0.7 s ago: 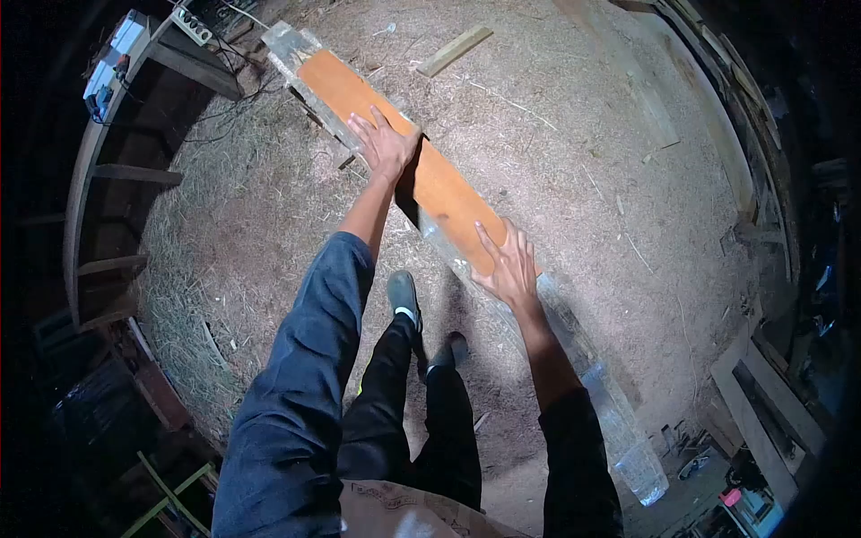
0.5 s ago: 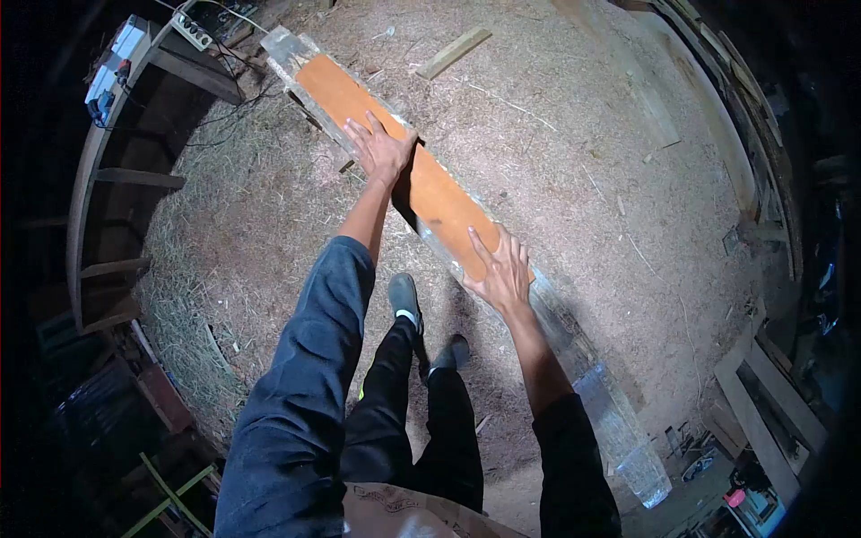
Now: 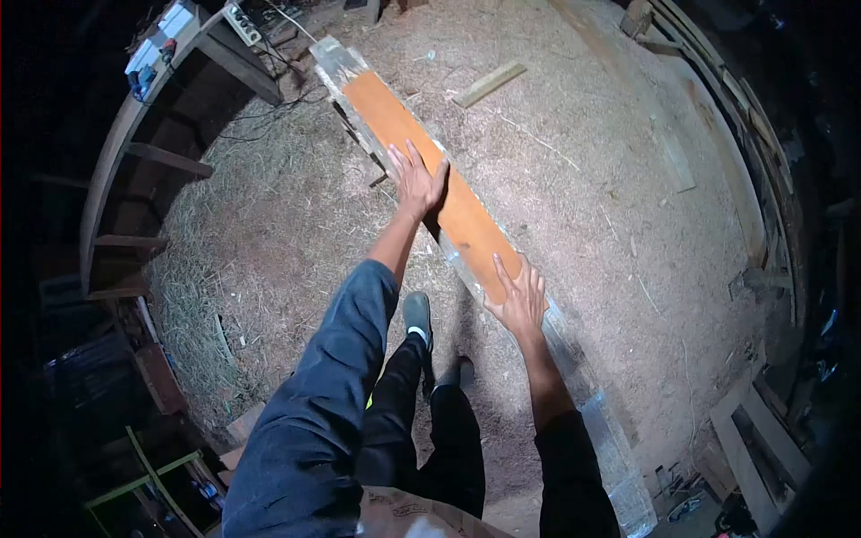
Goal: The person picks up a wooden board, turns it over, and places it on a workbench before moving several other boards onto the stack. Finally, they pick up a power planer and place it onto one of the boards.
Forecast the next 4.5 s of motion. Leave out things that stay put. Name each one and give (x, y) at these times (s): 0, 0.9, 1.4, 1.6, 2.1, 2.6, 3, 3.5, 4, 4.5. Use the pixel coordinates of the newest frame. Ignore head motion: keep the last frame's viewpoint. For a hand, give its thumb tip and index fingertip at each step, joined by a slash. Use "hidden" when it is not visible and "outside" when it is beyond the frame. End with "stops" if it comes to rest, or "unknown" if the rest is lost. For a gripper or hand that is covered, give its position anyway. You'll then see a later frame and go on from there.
orange wooden board: (444, 192) (317, 85) stops
left hand: (448, 165)/(405, 143) (148, 199)/(138, 180) (123, 183)/(108, 167) (124, 174)/(110, 161) (117, 160)/(107, 155) (107, 136)/(100, 132) (114, 95)/(114, 94) (116, 78)/(124, 73) (130, 76)/(135, 72) (134, 75)/(138, 68)
right hand: (486, 298)/(496, 254) (209, 147)/(202, 96) (151, 128)/(143, 91) (146, 121)/(141, 88) (130, 117)/(131, 93) (117, 99)/(126, 79) (129, 89)/(139, 71) (120, 72)/(127, 73) (142, 78)/(144, 73) (143, 74)/(147, 65)

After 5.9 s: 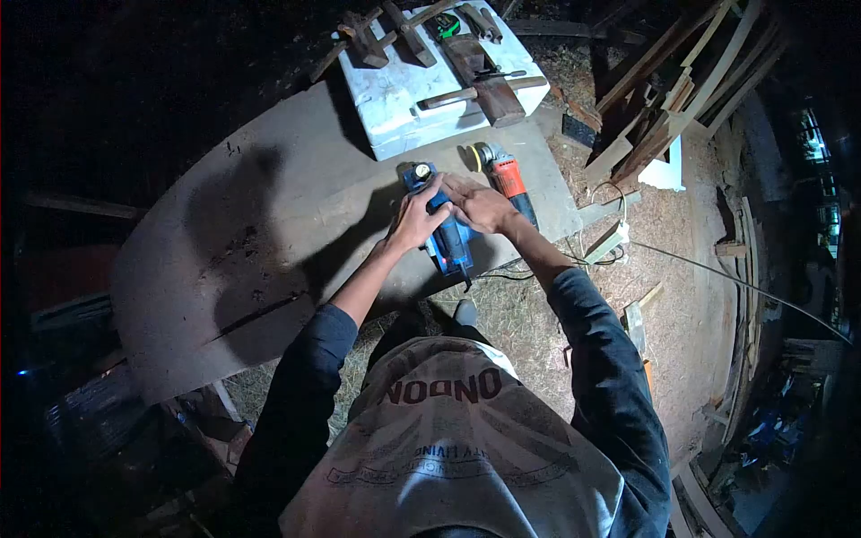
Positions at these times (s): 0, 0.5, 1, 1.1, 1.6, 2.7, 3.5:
blue power planer: (440, 222) (440, 222) (435, 213) (436, 214) (440, 213) (546, 286) (610, 420)
left hand: (450, 208)/(440, 174) (432, 185)/(426, 161) (410, 159)/(411, 144) (419, 168)/(416, 150) (416, 222)/(393, 188) (530, 249)/(537, 220) (626, 404)/(642, 387)
right hand: (454, 204)/(449, 176) (467, 197)/(468, 186) (425, 220)/(441, 209) (426, 221)/(438, 212) (436, 217)/(441, 214) (548, 299)/(551, 303) (614, 428)/(612, 428)

